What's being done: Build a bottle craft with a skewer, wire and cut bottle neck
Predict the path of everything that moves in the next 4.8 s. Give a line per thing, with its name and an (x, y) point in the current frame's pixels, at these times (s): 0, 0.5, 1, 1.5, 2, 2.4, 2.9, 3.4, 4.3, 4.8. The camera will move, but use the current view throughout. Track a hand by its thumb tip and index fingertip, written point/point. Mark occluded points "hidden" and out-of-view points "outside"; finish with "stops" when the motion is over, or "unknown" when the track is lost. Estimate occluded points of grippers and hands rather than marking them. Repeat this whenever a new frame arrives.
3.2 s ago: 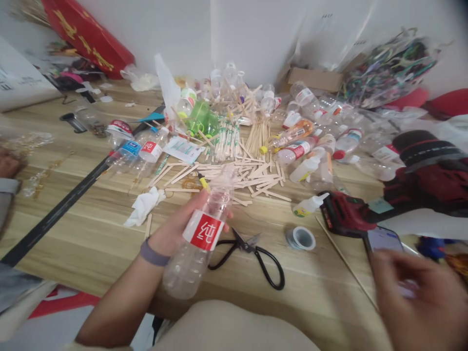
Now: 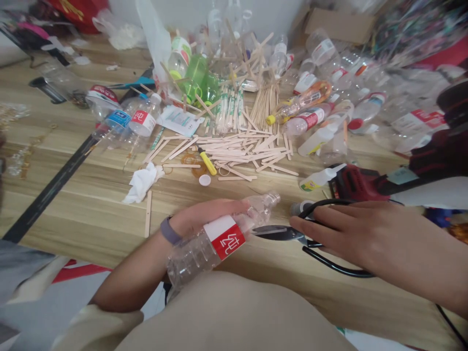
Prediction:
clear plastic bottle with red and white label: (222, 241) (220, 238) (218, 231) (221, 230) (221, 228) (222, 228) (222, 229) (224, 223) (219, 226) (216, 233)
black scissors: (307, 234) (307, 243) (313, 249) (307, 247) (301, 245) (303, 243) (300, 246) (287, 244) (309, 217) (315, 222)
left hand: (251, 200)/(255, 217) (249, 201)/(256, 216) (240, 189)/(255, 204) (244, 190)/(254, 203) (243, 189)/(252, 200) (243, 189)/(251, 200) (243, 190)/(252, 200) (241, 184)/(250, 190) (237, 181)/(253, 200) (245, 193)/(258, 212)
right hand: (334, 224)/(292, 225) (300, 241)/(281, 230) (293, 244)/(279, 233) (290, 243)/(282, 228) (284, 242)/(278, 230) (287, 240)/(281, 227) (277, 240)/(275, 235) (267, 239)/(262, 237) (283, 227)/(281, 211) (323, 215)/(295, 211)

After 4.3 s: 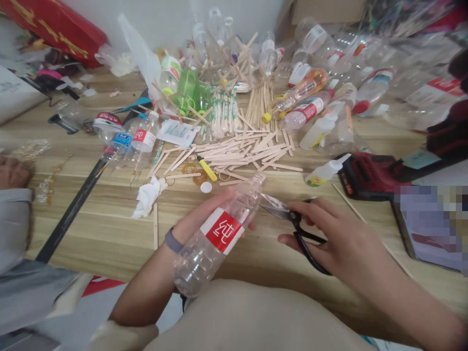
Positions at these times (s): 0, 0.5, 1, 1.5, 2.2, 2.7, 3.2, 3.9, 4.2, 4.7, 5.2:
clear plastic bottle with red and white label: (220, 234) (218, 242) (222, 242) (220, 238) (219, 240) (221, 241) (226, 242) (223, 207) (221, 189) (223, 189) (227, 191)
black scissors: (298, 222) (303, 224) (304, 221) (300, 213) (309, 218) (305, 224) (302, 221) (307, 219) (290, 222) stops
left hand: (233, 187)/(254, 204) (243, 198)/(258, 216) (244, 198)/(260, 217) (239, 196)/(263, 218) (240, 195)/(268, 211) (242, 200)/(266, 212) (245, 198)/(268, 213) unknown
right hand: (285, 231)/(284, 213) (324, 215)/(296, 212) (332, 211)/(306, 217) (324, 205)/(292, 202) (312, 217)/(297, 204) (313, 217)/(292, 210) (324, 210)/(297, 213) (300, 214)/(299, 208) (288, 215)/(292, 212) (295, 216)/(291, 213) (294, 219)/(289, 213)

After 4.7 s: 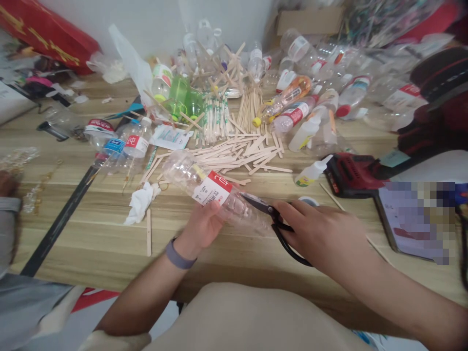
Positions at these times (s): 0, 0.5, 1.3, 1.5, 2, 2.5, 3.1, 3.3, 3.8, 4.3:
clear plastic bottle with red and white label: (214, 192) (218, 194) (218, 193) (218, 193) (218, 194) (219, 194) (220, 194) (220, 194) (219, 193) (222, 198)
left hand: (220, 198)/(235, 186) (216, 194)/(231, 187) (216, 193)/(234, 191) (219, 195)/(232, 189) (219, 194)/(230, 189) (222, 196)/(232, 189) (224, 196)/(233, 189) (227, 198)/(233, 189) (224, 196)/(233, 188) (215, 183)/(233, 197)
right hand: (284, 215)/(281, 212) (283, 218)/(278, 213) (276, 218)/(275, 210) (281, 218)/(278, 211) (280, 216)/(277, 210) (275, 219)/(277, 210) (273, 217)/(278, 216) (273, 218)/(280, 217) (270, 215)/(279, 219) (265, 214)/(274, 219)

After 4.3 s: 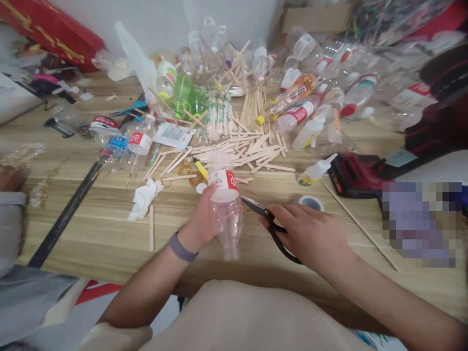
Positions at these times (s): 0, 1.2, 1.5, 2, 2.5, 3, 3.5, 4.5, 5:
clear plastic bottle with red and white label: (224, 195) (225, 196) (225, 196) (229, 205) (230, 210) (230, 210) (233, 213) hidden hidden
black scissors: (273, 222) (273, 228) (272, 227) (272, 225) (266, 222) (277, 223) (286, 228) (277, 204) (265, 196)
left hand: (218, 180)/(235, 195) (219, 180)/(236, 194) (220, 181)/(236, 193) (221, 184)/(239, 203) (225, 185)/(244, 210) (223, 186)/(243, 209) (229, 191)/(245, 211) unknown
right hand: (267, 212)/(276, 217) (259, 230)/(272, 222) (259, 229)/(274, 221) (259, 225)/(273, 218) (260, 217)/(263, 212) (263, 228)/(273, 213) (279, 236)/(283, 219) (274, 211)/(273, 211) (270, 210)/(287, 225)

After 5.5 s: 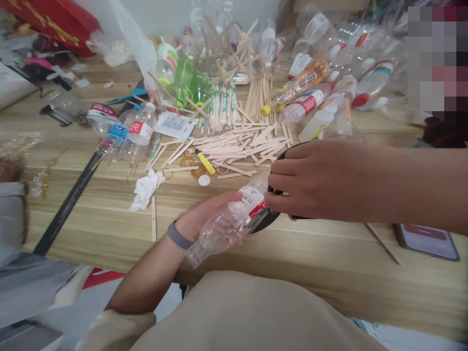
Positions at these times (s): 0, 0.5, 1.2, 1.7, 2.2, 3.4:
clear plastic bottle with red and white label: (237, 214) (237, 213) (232, 203) (232, 202) (234, 206) (230, 199)
black scissors: (275, 205) (284, 211) (281, 232) (285, 218) (285, 211) (294, 231)
left hand: (242, 195)/(251, 212) (238, 192)/(249, 208) (229, 179)/(245, 196) (228, 179)/(243, 194) (234, 184)/(247, 203) (222, 179)/(242, 196)
right hand: (278, 195)/(282, 201) (277, 211)/(280, 206) (269, 233)/(277, 226) (278, 223)/(282, 213) (289, 204)/(283, 202) (273, 238)/(280, 234)

